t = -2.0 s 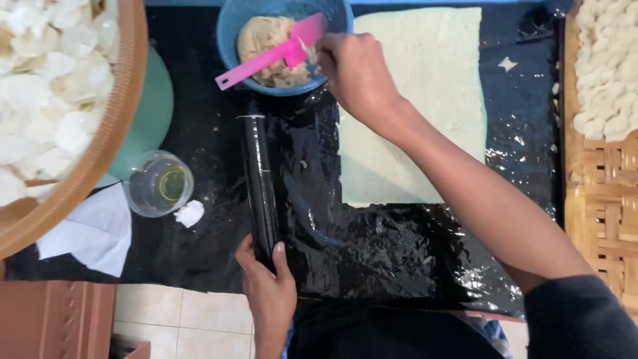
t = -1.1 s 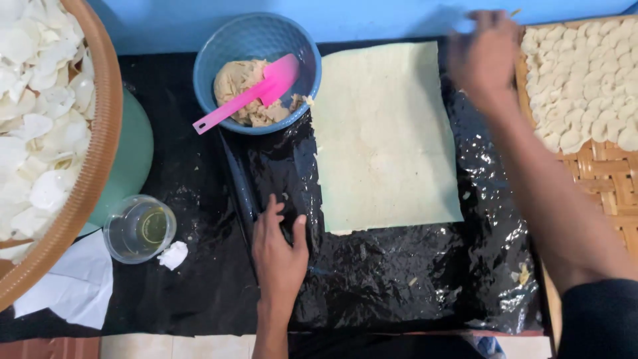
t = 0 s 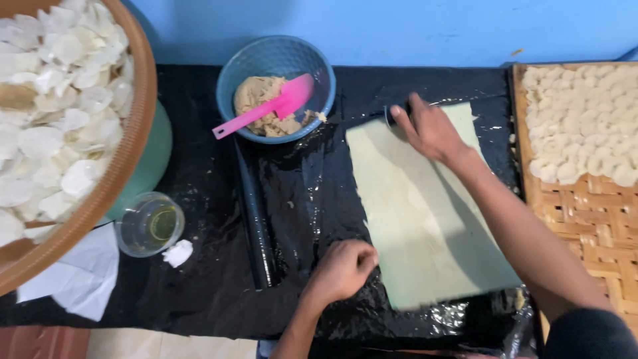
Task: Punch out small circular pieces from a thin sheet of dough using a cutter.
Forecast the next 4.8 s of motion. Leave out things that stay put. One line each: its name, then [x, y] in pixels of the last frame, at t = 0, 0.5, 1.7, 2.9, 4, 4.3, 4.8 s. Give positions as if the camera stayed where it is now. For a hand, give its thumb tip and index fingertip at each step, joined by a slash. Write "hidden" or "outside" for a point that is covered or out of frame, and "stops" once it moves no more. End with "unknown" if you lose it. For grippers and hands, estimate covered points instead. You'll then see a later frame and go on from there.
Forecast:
small black round cutter: [398, 116] [386, 148] [350, 143] [364, 142] [397, 141] stops
thin dough sheet: [429, 204] [426, 228] stops
left hand: [376, 259]/[373, 257] [332, 150]/[336, 136] [331, 152]/[332, 143] [330, 156]/[336, 130] [327, 146]/[323, 146] [327, 147]/[323, 146] [322, 142]/[320, 149]
right hand: [394, 110]/[412, 111] [381, 155]/[400, 142] [343, 158]/[360, 150] [362, 151]/[382, 144] [391, 154]/[411, 135] [385, 149]/[408, 143] [387, 145]/[409, 140]

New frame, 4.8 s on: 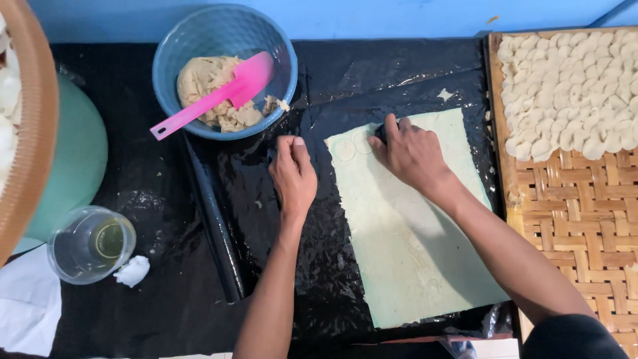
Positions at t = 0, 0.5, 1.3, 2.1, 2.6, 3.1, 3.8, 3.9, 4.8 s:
small black round cutter: [384, 134] [422, 129] [409, 131] [440, 128] [433, 130] [489, 116] [446, 123] [447, 117] [459, 117]
left hand: [301, 140]/[299, 147] [307, 147]/[306, 136] [310, 141]/[305, 152] [305, 142]/[304, 147] [308, 148]/[308, 143] [308, 141]/[305, 153] [307, 146]/[307, 132] [306, 138]/[303, 126] [318, 135]/[316, 137]
right hand: [372, 137]/[396, 130] [413, 139]/[435, 120] [397, 135]/[419, 128] [431, 138]/[453, 115] [420, 130]/[444, 126] [480, 117]/[500, 106] [438, 124]/[459, 115] [437, 124]/[460, 117] [451, 120]/[473, 117]

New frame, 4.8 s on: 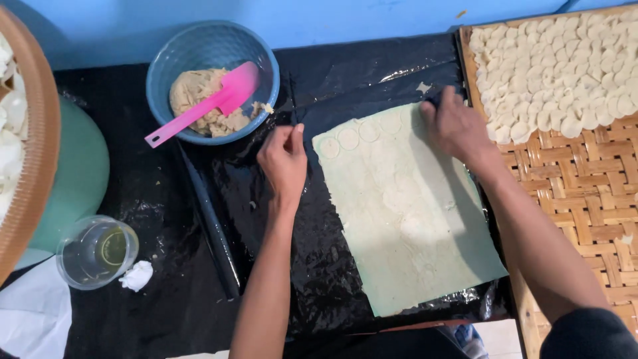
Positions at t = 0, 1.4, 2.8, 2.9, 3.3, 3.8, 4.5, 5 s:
small black round cutter: [434, 102] [327, 164] [357, 156] [356, 158] [353, 158] [351, 156] [377, 149] [371, 146]
left hand: [296, 129]/[294, 132] [280, 137]/[275, 123] [280, 132]/[276, 142] [281, 133]/[278, 135] [287, 132]/[282, 138] [286, 134]/[285, 133] [292, 133]/[286, 148] [294, 133]/[286, 148]
right hand: [426, 106]/[448, 101] [315, 175]/[336, 162] [346, 165]/[365, 152] [345, 166]/[364, 152] [344, 168]/[359, 149] [337, 165]/[356, 150] [369, 160]/[384, 139] [357, 157]/[373, 142]

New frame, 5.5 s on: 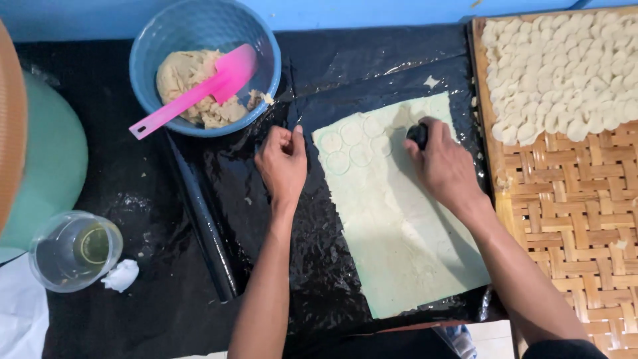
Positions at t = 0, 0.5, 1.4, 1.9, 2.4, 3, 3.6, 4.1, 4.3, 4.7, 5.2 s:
small black round cutter: [418, 135] [399, 133] [434, 133] [419, 129] [453, 125] [444, 121] [424, 141] [338, 182] [333, 181] [337, 182] [348, 206]
right hand: [409, 140]/[428, 120] [388, 138]/[415, 132] [425, 140]/[449, 121] [411, 128]/[433, 118] [439, 129]/[458, 115] [434, 121]/[460, 119] [411, 148]/[431, 134] [326, 189]/[350, 179] [323, 191]/[341, 174] [324, 189]/[343, 168] [338, 218]/[352, 193]

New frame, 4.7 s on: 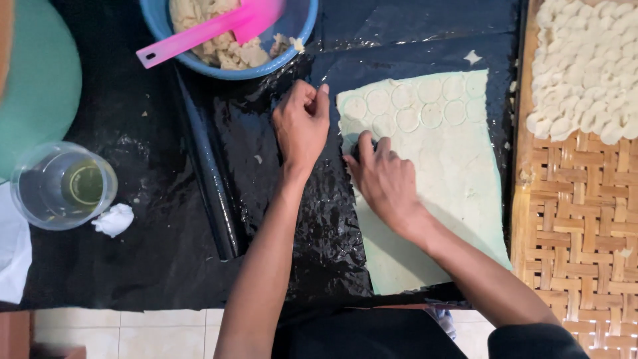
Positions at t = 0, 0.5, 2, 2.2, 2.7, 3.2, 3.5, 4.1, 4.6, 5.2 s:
small black round cutter: [360, 153] [371, 181] [383, 146] [383, 144] [418, 145] [408, 142] [408, 140] [440, 135] [434, 132] [460, 132]
right hand: [345, 158]/[369, 139] [359, 192]/[377, 167] [372, 155]/[392, 136] [370, 150]/[392, 134] [407, 152]/[427, 133] [394, 149]/[412, 135] [394, 145]/[417, 131] [426, 144]/[452, 127] [421, 135]/[447, 128] [446, 136]/[476, 132]

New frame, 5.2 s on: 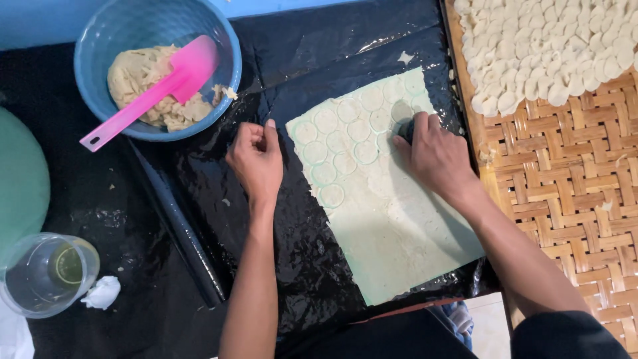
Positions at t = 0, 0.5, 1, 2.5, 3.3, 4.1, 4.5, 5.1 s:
small black round cutter: [407, 131] [407, 131] [433, 121] [427, 271] [330, 150] [344, 144] [356, 143] [352, 141]
right hand: [394, 138]/[422, 127] [393, 137]/[421, 129] [421, 127]/[446, 114] [424, 275]/[426, 260] [316, 162]/[338, 146] [330, 154]/[348, 142] [347, 154]/[363, 130] [341, 146]/[361, 127]

